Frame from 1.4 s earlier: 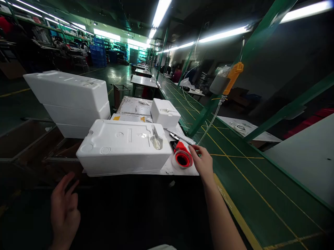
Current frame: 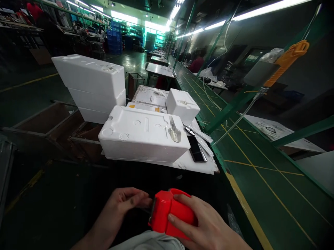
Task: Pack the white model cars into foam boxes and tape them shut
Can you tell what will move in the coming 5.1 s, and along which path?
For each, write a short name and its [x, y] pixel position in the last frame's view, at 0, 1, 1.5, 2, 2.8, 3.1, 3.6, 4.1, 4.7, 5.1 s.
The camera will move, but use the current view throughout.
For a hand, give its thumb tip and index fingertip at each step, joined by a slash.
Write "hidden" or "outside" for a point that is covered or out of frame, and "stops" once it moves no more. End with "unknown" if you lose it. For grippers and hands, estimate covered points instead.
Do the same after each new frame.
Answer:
red tape dispenser: [172, 212] [192, 184] [208, 157] [201, 154] stops
strip of clear tape: hidden [178, 184] [170, 196] [159, 212] [137, 178] [139, 173] [142, 167] [142, 163] [139, 161] [143, 162]
left hand: [143, 191]/[147, 195] [173, 202]/[185, 197] unknown
right hand: [179, 229]/[170, 214] [194, 194]/[188, 177] [211, 150]/[208, 146] [196, 161]/[190, 163] [147, 183]/[149, 182] [149, 177]/[149, 178] [154, 168]/[152, 168] [155, 163]/[152, 162] stops

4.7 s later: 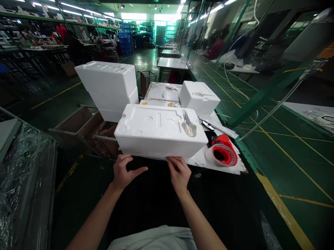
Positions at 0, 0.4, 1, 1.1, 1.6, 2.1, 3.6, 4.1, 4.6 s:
white foam box: [160, 131] [160, 131] [160, 131] [160, 131] [160, 131] [160, 131] hidden [159, 146] [158, 127]
strip of clear tape: [152, 157] [157, 158] [158, 156] [159, 155] [159, 155] [159, 155] hidden hidden hidden
left hand: [144, 165]/[133, 160] [174, 107]/[165, 101] [173, 112]/[163, 110] stops
right hand: [169, 159]/[167, 158] [170, 160]/[167, 159] [170, 157]/[173, 159] [172, 157]/[180, 163] [150, 162]/[146, 157] [185, 160]/[181, 157] [163, 173]/[159, 167] [230, 157]/[206, 149] [226, 154]/[225, 146]

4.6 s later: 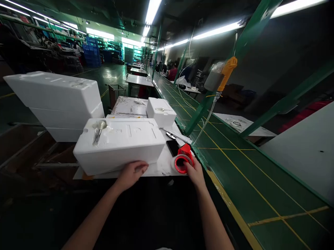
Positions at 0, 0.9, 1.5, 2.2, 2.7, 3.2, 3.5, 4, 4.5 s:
red tape dispenser: [183, 160] [142, 214] [163, 196] [174, 196] [174, 199] [173, 196] [167, 187] [187, 156] [178, 162]
strip of clear tape: hidden hidden [130, 196] [137, 190] [135, 192] [132, 189] [138, 187] [132, 206] [122, 236]
left hand: [149, 167]/[150, 167] [126, 197]/[134, 199] [106, 197]/[113, 193] [117, 182]/[117, 175] [112, 183]/[114, 177] [108, 181]/[110, 173] [118, 189]/[122, 184] unknown
right hand: [184, 160]/[183, 153] [151, 226]/[134, 212] [172, 202]/[159, 194] [179, 204]/[169, 191] [180, 210]/[168, 194] [185, 204]/[170, 195] [177, 194]/[164, 184] [186, 161]/[186, 151] [179, 154]/[179, 154]

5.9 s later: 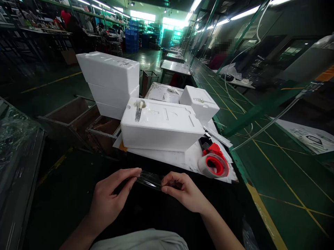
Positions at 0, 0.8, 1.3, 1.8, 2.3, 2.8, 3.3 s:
strip of clear tape: [150, 180] [153, 176] [153, 173] [155, 170] [160, 162] [156, 150] [155, 148]
left hand: [134, 180]/[141, 172] [137, 178]/[142, 167] [137, 177]/[139, 164] [141, 171]/[141, 161] [148, 162]/[147, 163] [143, 151]/[140, 148] [143, 148]/[139, 149]
right hand: [160, 190]/[163, 189] [167, 181]/[168, 185] [167, 178]/[165, 171] [171, 176]/[171, 178] [173, 164]/[174, 166] [168, 153]/[171, 150] [168, 149]/[171, 152]

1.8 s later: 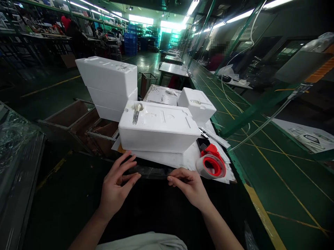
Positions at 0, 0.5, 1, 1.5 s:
strip of clear tape: [153, 172] [157, 163] [154, 152] [153, 149]
left hand: [138, 173]/[138, 163] [145, 164]/[145, 165] [142, 153]/[138, 150] [141, 150]/[137, 151]
right hand: [168, 177]/[169, 179] [171, 165]/[172, 168] [166, 154]/[169, 151] [166, 150]/[169, 154]

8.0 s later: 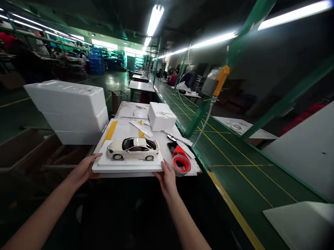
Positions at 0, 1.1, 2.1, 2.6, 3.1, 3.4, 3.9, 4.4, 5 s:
orange air blow gun: [221, 81] [221, 81] hidden hidden [141, 147] [141, 147] [157, 153] [164, 164] [163, 166]
left hand: [102, 156]/[105, 153] [109, 176]/[99, 161] stops
right hand: [161, 160]/[160, 158] [162, 168]/[170, 151] unknown

